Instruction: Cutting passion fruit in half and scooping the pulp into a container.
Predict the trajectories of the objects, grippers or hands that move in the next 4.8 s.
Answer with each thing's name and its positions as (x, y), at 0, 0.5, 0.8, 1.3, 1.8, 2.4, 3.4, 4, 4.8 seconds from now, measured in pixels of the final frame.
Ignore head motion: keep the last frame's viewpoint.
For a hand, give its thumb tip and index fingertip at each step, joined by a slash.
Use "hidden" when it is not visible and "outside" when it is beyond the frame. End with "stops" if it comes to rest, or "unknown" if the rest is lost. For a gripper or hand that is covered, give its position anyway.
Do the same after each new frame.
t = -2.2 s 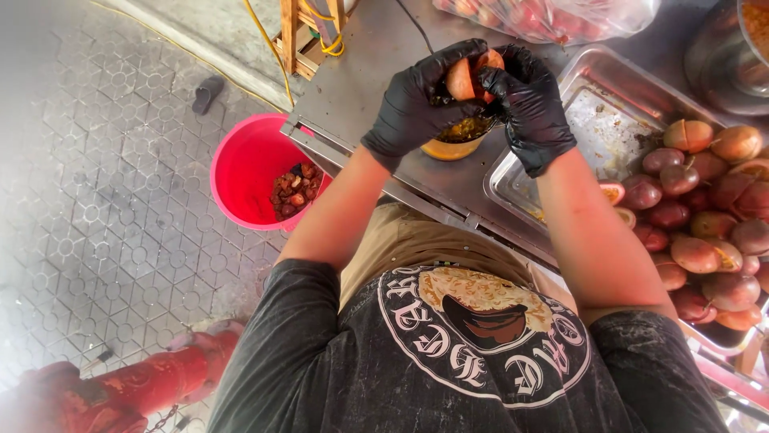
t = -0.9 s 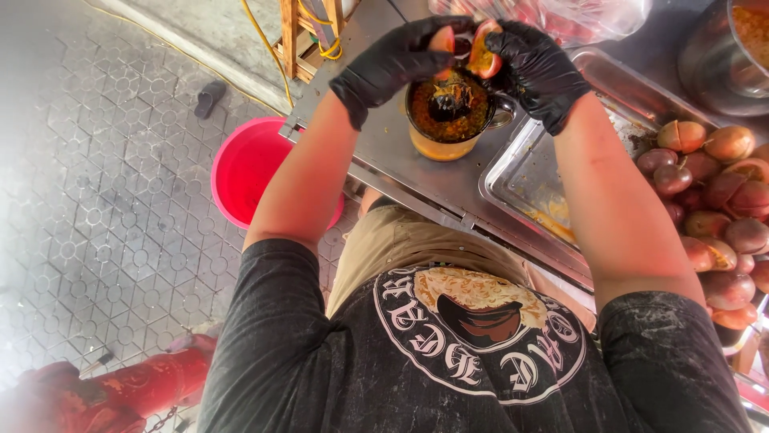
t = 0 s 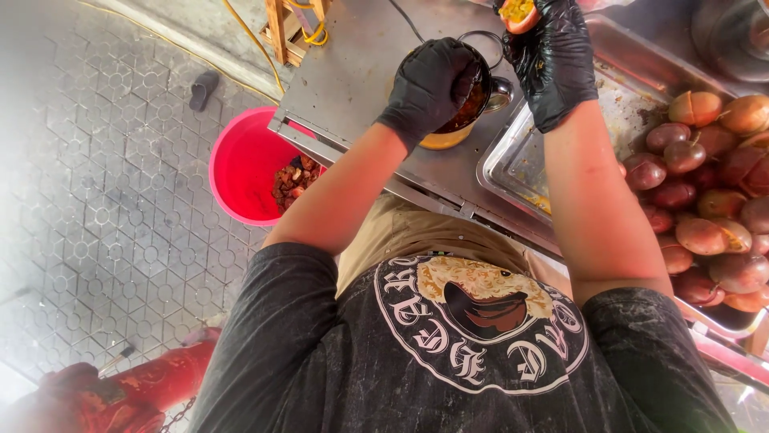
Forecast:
passion fruit half: (518, 13) (511, 22) (507, 24) (505, 26) (505, 27) (509, 34) hidden hidden hidden
passion fruit half: (608, 177) (608, 177) (608, 177) (608, 177) (608, 177) (608, 177) (608, 177) (608, 177) (603, 161)
left hand: (466, 76)/(470, 67) (461, 69)/(467, 50) (468, 73)/(467, 62) (455, 76)/(461, 48) (466, 87)/(469, 56) (470, 66)/(467, 60) (207, 73)/(220, 54) (193, 124)/(208, 126) (471, 69)/(474, 51)
right hand: outside (538, 0)/(520, 1) (534, 7)/(518, 2) (529, 13)/(514, 6) (530, 12)/(512, 6) (537, 20)/(514, 16) (435, 94)/(426, 74) (429, 104)/(423, 76) (585, 171)/(594, 140)

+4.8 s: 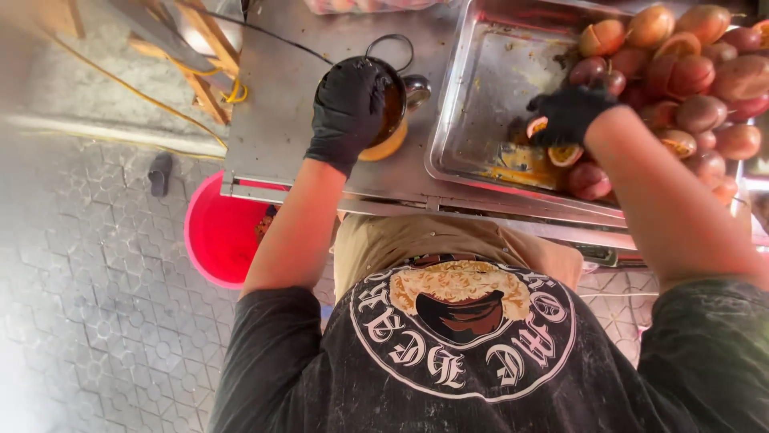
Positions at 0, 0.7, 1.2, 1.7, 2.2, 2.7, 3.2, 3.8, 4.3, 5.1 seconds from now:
passion fruit half: (537, 125) (536, 134) hidden hidden hidden (501, 160) (399, 190) (339, 131) (420, 50) (394, 68)
passion fruit half: (565, 153) (535, 147) (516, 144) (510, 146) (516, 129) (488, 118) (384, 135) (301, 137) hidden hidden
left hand: (380, 89)/(376, 72) (378, 98)/(375, 78) (379, 102)/(374, 81) (378, 97)/(372, 84) (374, 89)/(367, 75) (284, 78)/(287, 58) (158, 188)/(148, 171) (285, 112)/(311, 81) (379, 112)/(370, 82) (389, 118)/(377, 89)
right hand: (526, 140)/(525, 108) (521, 163)/(541, 113) (513, 158)/(526, 124) (518, 153)/(521, 129) (507, 153)/(515, 130) (491, 124)/(482, 107) (404, 146)/(388, 110) (348, 93)/(334, 53) outside/(435, 11) (444, 16)/(414, 25)

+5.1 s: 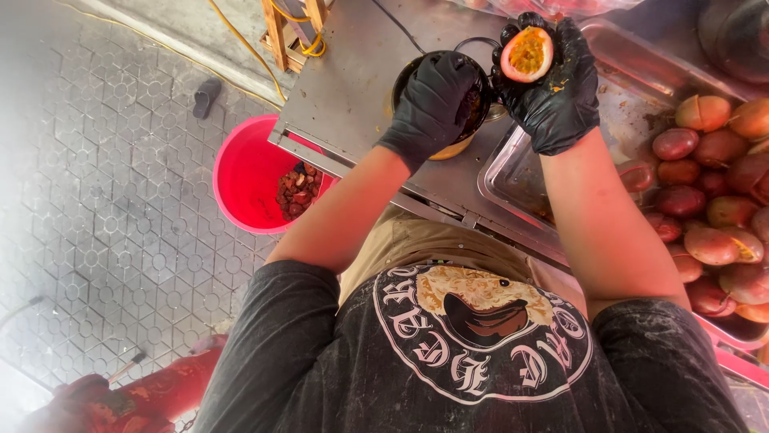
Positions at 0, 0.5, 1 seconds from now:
left hand: (473, 108)/(474, 74) (466, 100)/(469, 75) (459, 85)/(465, 63)
right hand: (570, 22)/(535, 22) (566, 30)/(533, 24) (560, 36)/(533, 30)

